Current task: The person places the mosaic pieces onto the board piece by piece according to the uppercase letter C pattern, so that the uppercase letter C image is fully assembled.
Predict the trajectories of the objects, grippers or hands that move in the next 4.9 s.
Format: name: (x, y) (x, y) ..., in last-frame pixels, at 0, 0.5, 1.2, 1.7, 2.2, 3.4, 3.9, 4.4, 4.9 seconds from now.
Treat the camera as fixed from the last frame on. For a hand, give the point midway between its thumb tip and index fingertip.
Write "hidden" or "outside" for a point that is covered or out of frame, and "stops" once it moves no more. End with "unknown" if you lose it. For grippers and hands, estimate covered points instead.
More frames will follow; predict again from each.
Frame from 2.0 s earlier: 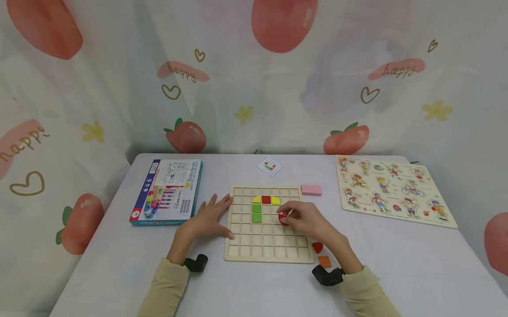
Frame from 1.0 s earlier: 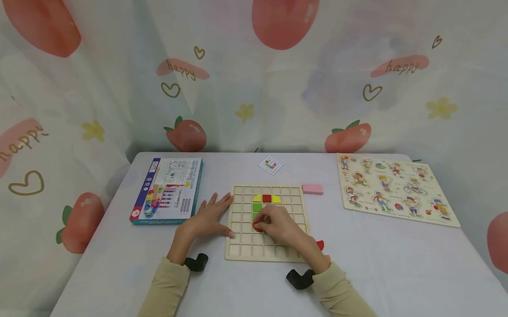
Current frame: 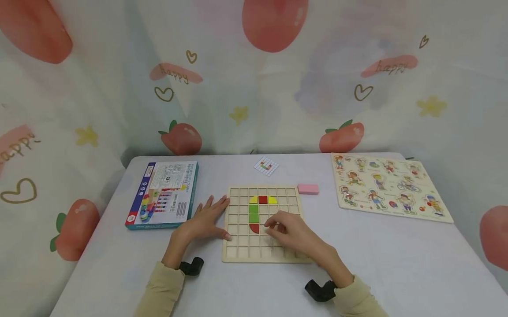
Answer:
red quarter-circle mosaic piece: (315, 245) (315, 245) (315, 247) (314, 245) (304, 235) (306, 223) (314, 233) stops
right hand: (276, 229) (312, 242) (321, 249) (319, 246) (307, 237) (302, 223) (321, 230) (321, 250) (324, 262)

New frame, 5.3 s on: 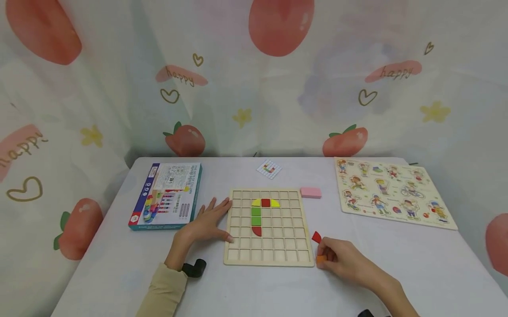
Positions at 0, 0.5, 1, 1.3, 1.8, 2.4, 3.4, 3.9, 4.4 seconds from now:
orange square mosaic piece: (321, 260) (314, 249) (301, 236) (290, 234) (278, 227) (271, 236) (267, 231) stops
right hand: (325, 260) (319, 247) (306, 234) (297, 232) (287, 225) (281, 235) (290, 226) (317, 228) (327, 238)

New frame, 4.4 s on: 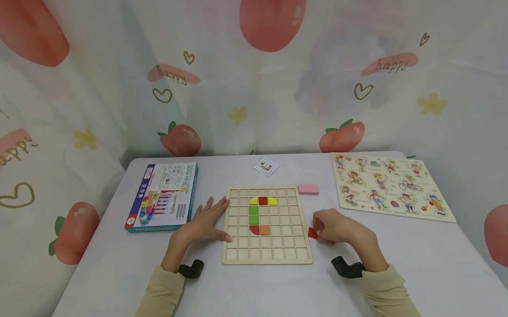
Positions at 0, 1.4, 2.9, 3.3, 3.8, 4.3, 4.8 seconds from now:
red quarter-circle mosaic piece: (313, 233) hidden (299, 223) (293, 226) (276, 229) stops
right hand: (325, 235) (314, 226) (303, 227) (301, 225) (286, 226) (287, 221) (286, 219)

